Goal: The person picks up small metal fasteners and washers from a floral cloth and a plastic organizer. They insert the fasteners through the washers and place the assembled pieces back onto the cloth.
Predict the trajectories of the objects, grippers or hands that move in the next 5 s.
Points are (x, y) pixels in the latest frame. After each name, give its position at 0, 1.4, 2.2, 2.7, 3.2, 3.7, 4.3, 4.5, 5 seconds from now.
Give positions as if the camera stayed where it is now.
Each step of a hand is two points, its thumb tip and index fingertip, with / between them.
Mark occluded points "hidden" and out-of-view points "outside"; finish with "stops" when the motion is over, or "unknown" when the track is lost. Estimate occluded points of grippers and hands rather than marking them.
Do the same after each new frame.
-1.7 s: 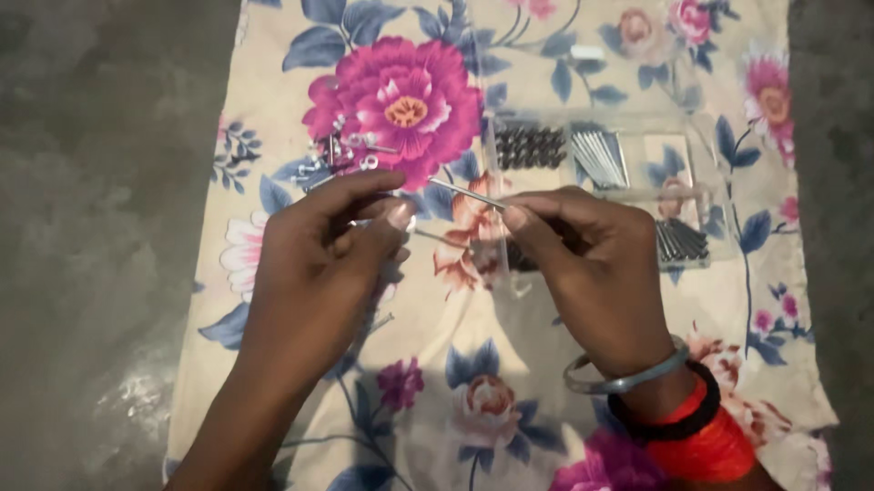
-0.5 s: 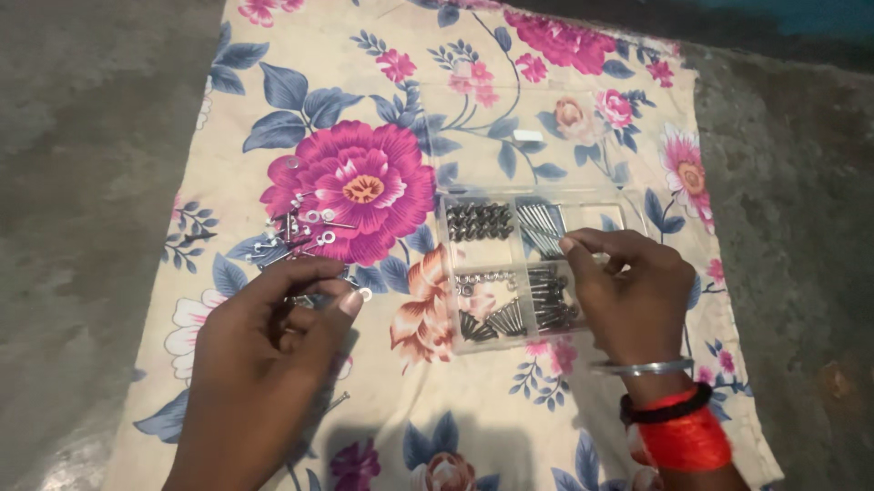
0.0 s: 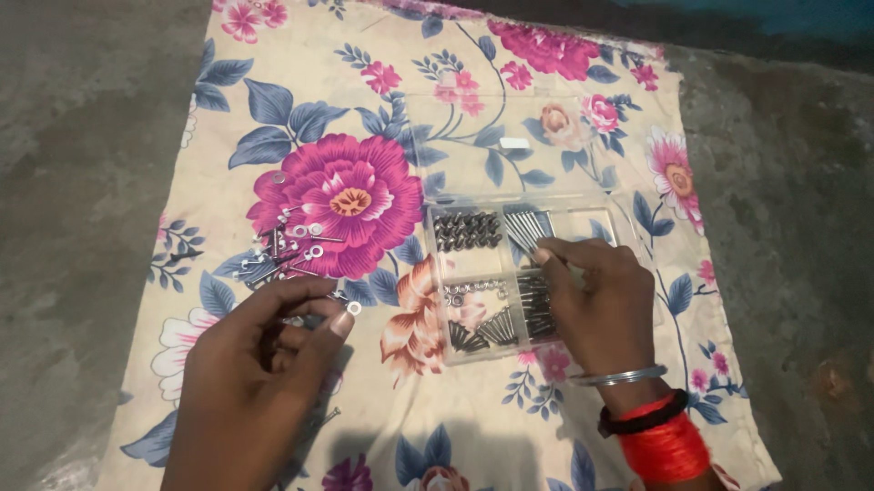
short silver screw: hidden hidden hidden hidden (392, 319) (392, 319) (388, 331) (387, 334) (385, 343)
left hand: (344, 327)/(336, 307) (349, 327)/(334, 307) (316, 308)/(281, 259) (379, 351)/(321, 268) (375, 344)/(320, 255) (320, 348)/(314, 276) (324, 353)/(333, 321) (310, 347)/(325, 300) (310, 343)/(310, 319)
right hand: (544, 258)/(545, 245) (526, 277)/(524, 267) (623, 244)/(520, 237) (750, 217)/(668, 222) (742, 215)/(702, 228) (424, 367)/(414, 349) (413, 382)/(396, 336) (399, 412)/(384, 340) (401, 385)/(391, 364)

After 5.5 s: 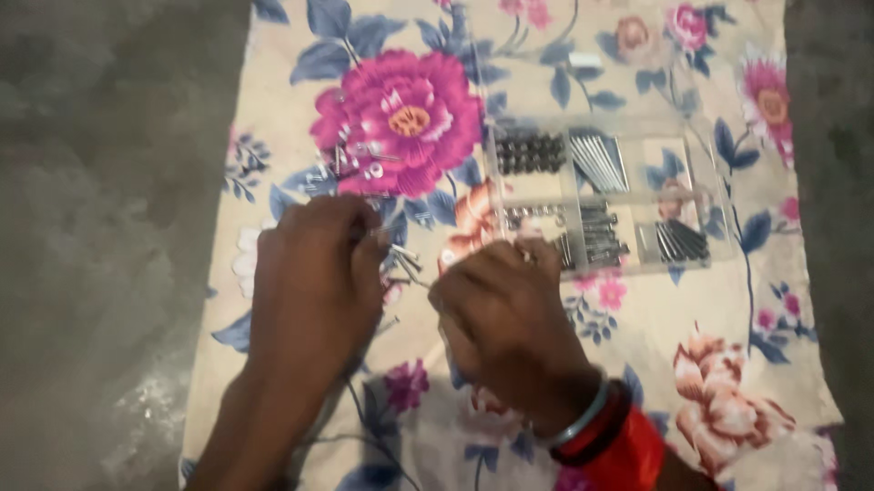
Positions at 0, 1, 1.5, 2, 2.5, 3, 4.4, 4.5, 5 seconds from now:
short silver screw: (418, 281) (434, 279) (452, 258) (445, 270) (456, 259) (450, 262) (503, 245) (476, 271) (470, 281)
short silver screw: hidden (428, 269) (436, 266) (425, 263) (449, 264) (446, 266) hidden hidden (456, 284)
left hand: (378, 240)/(372, 232) (421, 255)/(425, 249) (446, 275)/(448, 266) (439, 276)/(439, 264) (428, 267)/(450, 255) (432, 276)/(446, 263) (442, 289)/(449, 240) (452, 292)/(461, 245) (451, 293)/(459, 270)
right hand: (448, 309)/(443, 304) (448, 283)/(443, 261) (456, 273)/(456, 245) (453, 284)/(435, 252) (474, 271)/(456, 250) (463, 279)/(452, 255) (522, 263)/(509, 250) (498, 283)/(480, 272) (490, 285)/(482, 281)

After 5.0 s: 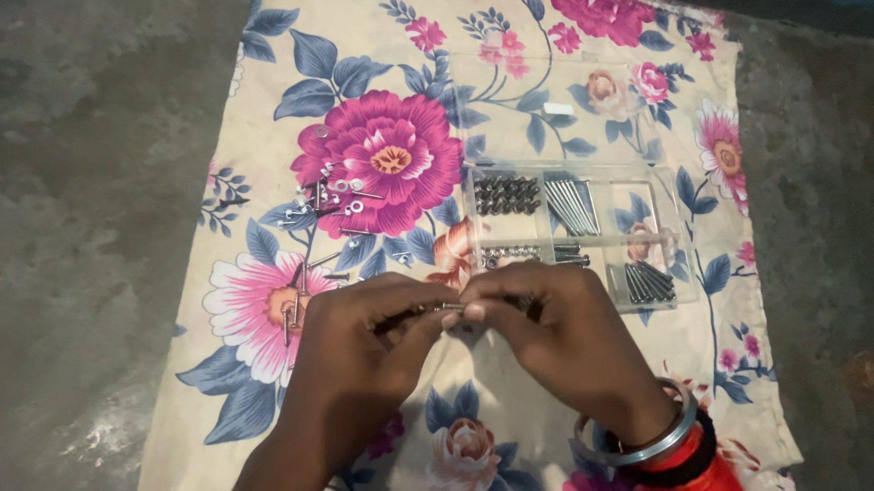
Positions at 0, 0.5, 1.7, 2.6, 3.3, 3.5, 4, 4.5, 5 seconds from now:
short silver screw: (456, 306) (526, 267) (518, 283) (524, 287) hidden hidden hidden hidden hidden
short silver screw: (444, 308) (437, 286) (440, 291) (540, 259) (517, 283) (520, 284) (519, 285) hidden hidden
left hand: (439, 317)/(447, 295) (414, 296)/(418, 270) (423, 301)/(424, 283) (433, 316)/(430, 281) (434, 319)/(431, 283) (435, 318)/(430, 289) (419, 301)/(416, 278) (340, 292)/(339, 276) (384, 303)/(372, 305)
right hand: (476, 309)/(468, 306) (552, 272)/(540, 258) (560, 288)/(523, 274) (570, 263)/(556, 248) (561, 294)/(514, 272) (563, 296)/(517, 277) (564, 293)/(517, 270) (564, 267)/(540, 245) (593, 232)/(584, 213)

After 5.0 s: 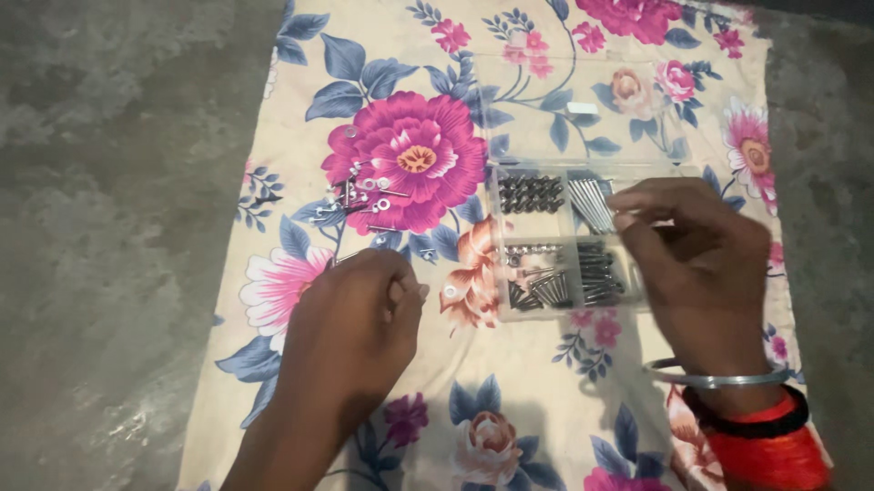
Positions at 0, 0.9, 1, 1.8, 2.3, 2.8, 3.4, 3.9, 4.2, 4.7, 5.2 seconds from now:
short silver screw: hidden hidden hidden (469, 281) (471, 279) (471, 277) (602, 227) (540, 264) (536, 265) (542, 267) hidden
left hand: (410, 292)/(399, 295) (433, 348)/(429, 332) (449, 348)/(442, 323) (459, 288)/(462, 273) (454, 295)/(464, 271) (464, 290)/(465, 279) (404, 245)/(398, 224) (413, 255)/(413, 241) (414, 257)/(413, 245) (346, 215)/(359, 222) (300, 201)/(311, 195)
right hand: (620, 224)/(611, 204) (499, 306)/(484, 297) (484, 317)/(468, 301) (484, 291)/(481, 273) (491, 281)/(491, 276) (492, 278)/(487, 274) (619, 228)/(613, 216) (556, 270)/(543, 257) (569, 273)/(545, 258) (573, 277)/(544, 262) (605, 256)/(590, 228)

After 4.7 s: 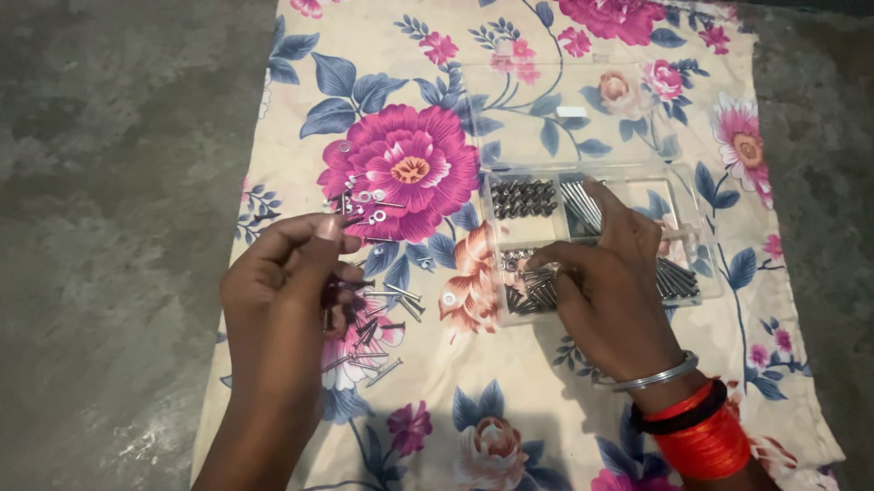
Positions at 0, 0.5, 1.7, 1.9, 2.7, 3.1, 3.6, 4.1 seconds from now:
thin silver nail: (384, 372) (384, 372) (384, 372) (384, 372) (385, 369) (392, 366) (409, 361) (404, 364)
left hand: (331, 228)/(346, 234) (284, 215)/(296, 209) (373, 283)/(324, 199) (388, 282)/(352, 214) (343, 299)/(324, 271) (340, 304)/(344, 284) (343, 295)/(341, 283) (346, 347)/(346, 327)
right hand: (565, 280)/(535, 266) (595, 258)/(577, 230) (472, 344)/(448, 332) (422, 404)/(400, 390) (430, 387)/(400, 371) (420, 380)/(412, 365) (434, 357)/(420, 323) (428, 380)/(424, 368)

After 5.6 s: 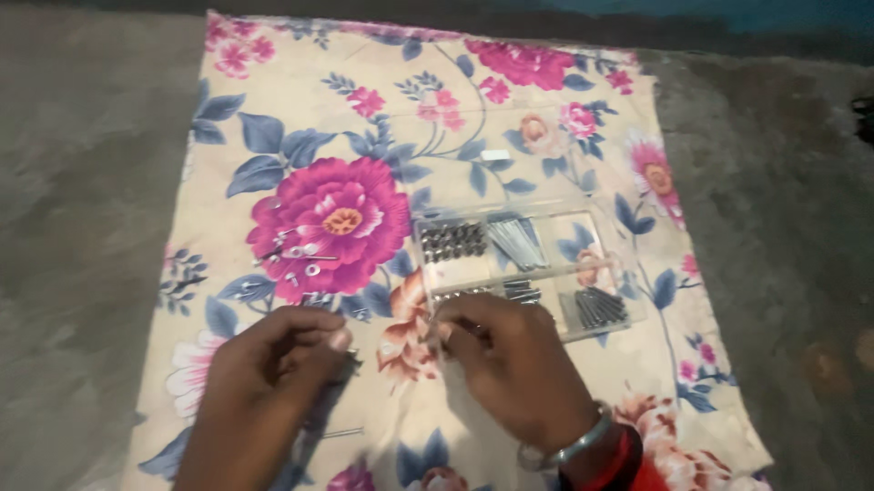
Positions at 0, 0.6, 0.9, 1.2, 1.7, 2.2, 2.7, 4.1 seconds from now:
small metal screw: (434, 325) (589, 236) (582, 243) hidden hidden hidden hidden hidden
left hand: (340, 347)/(340, 340) (330, 346)/(325, 335) (333, 351)/(329, 337) (333, 355)/(328, 336) (331, 355)/(328, 336) (316, 336)/(316, 325) (311, 364)/(303, 348) (378, 356)/(387, 353)
right hand: (450, 330)/(444, 319) (597, 251)/(592, 224) (588, 252)/(583, 238) (596, 264)/(581, 240) (596, 268)/(582, 233) (624, 259)/(602, 223) (405, 443)/(367, 429) (401, 347)/(399, 340)

